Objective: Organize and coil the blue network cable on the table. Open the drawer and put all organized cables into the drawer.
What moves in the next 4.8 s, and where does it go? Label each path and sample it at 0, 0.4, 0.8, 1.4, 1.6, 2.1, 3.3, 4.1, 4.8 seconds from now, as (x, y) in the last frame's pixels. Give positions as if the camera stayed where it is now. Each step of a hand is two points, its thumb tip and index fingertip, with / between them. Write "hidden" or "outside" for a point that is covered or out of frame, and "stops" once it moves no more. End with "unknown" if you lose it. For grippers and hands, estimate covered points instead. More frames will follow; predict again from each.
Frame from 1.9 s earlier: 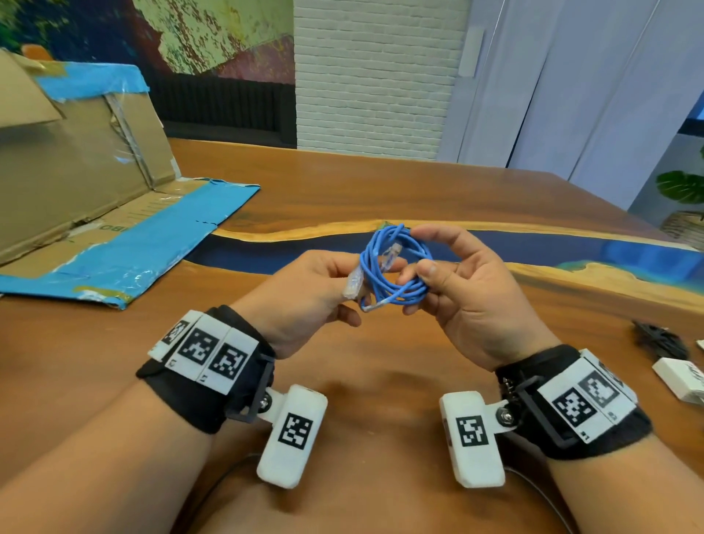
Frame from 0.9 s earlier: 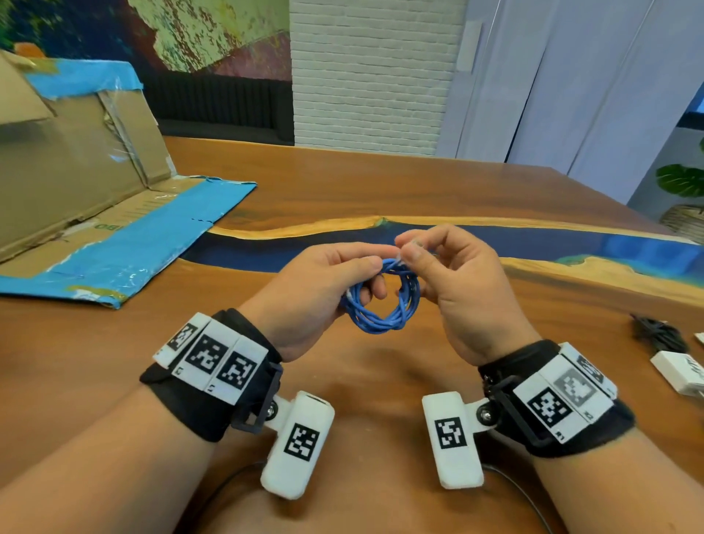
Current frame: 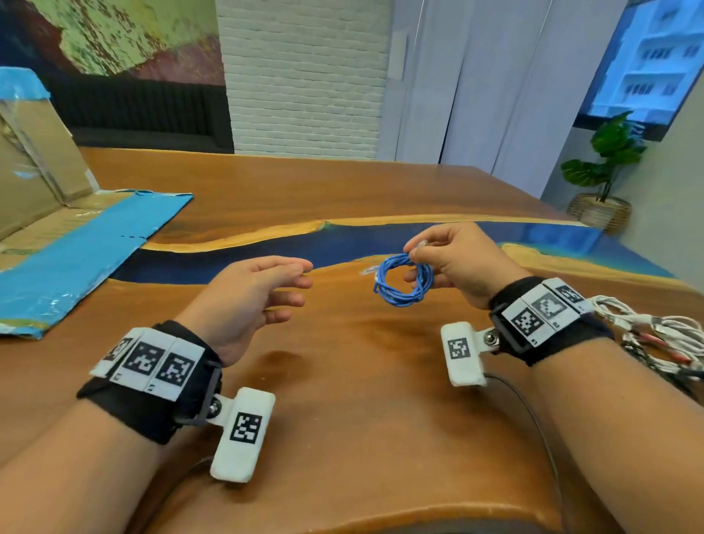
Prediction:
blue network cable: (403, 280) (500, 299) (502, 305) stops
right hand: (415, 257)/(409, 255) (508, 279)/(506, 283) (496, 272)/(500, 259) unknown

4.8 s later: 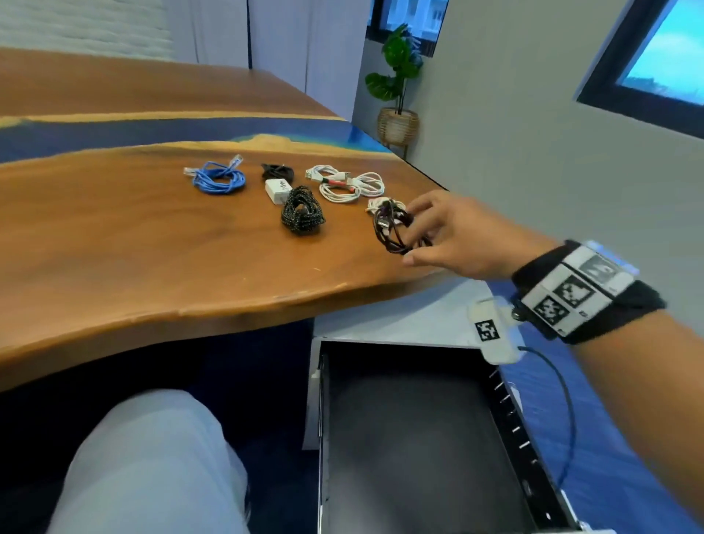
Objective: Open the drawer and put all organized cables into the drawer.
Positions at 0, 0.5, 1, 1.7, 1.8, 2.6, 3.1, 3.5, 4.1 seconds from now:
black braided cable bundle: (301, 210) (301, 210) (301, 210) hidden hidden (399, 397) stops
cream coiled cable: (383, 206) (383, 206) (383, 206) (383, 206) (383, 206) hidden hidden hidden (393, 427)

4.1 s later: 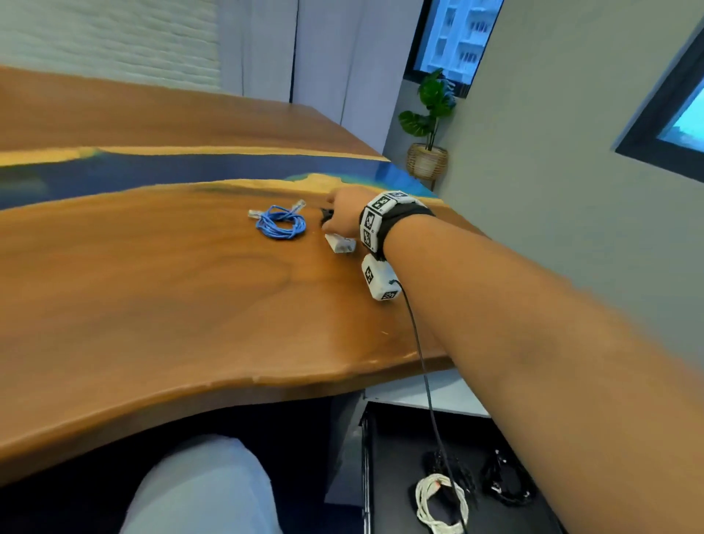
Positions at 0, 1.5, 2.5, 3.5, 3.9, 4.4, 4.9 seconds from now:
white coiled cable with red tie: (397, 241) (397, 241) hidden (492, 533) stops
white coiled USB cable: (423, 234) (423, 234) (423, 234) hidden hidden hidden outside

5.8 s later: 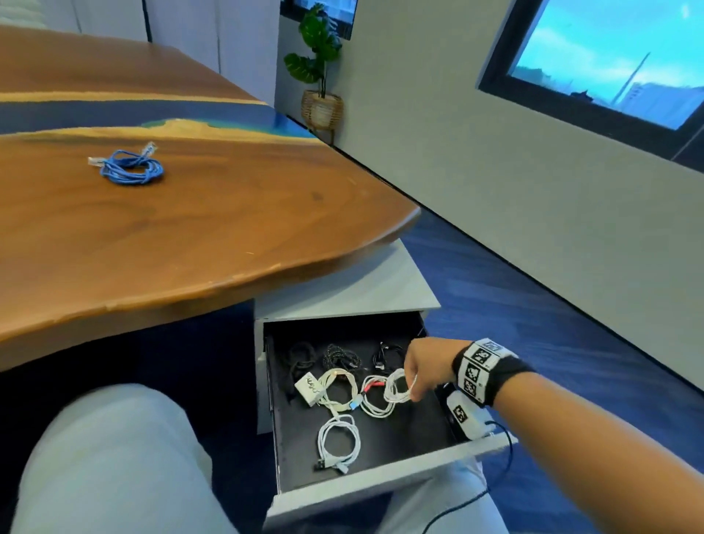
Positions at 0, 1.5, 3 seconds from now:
white cabinet's top drawer: (363, 410) (363, 410) (339, 331)

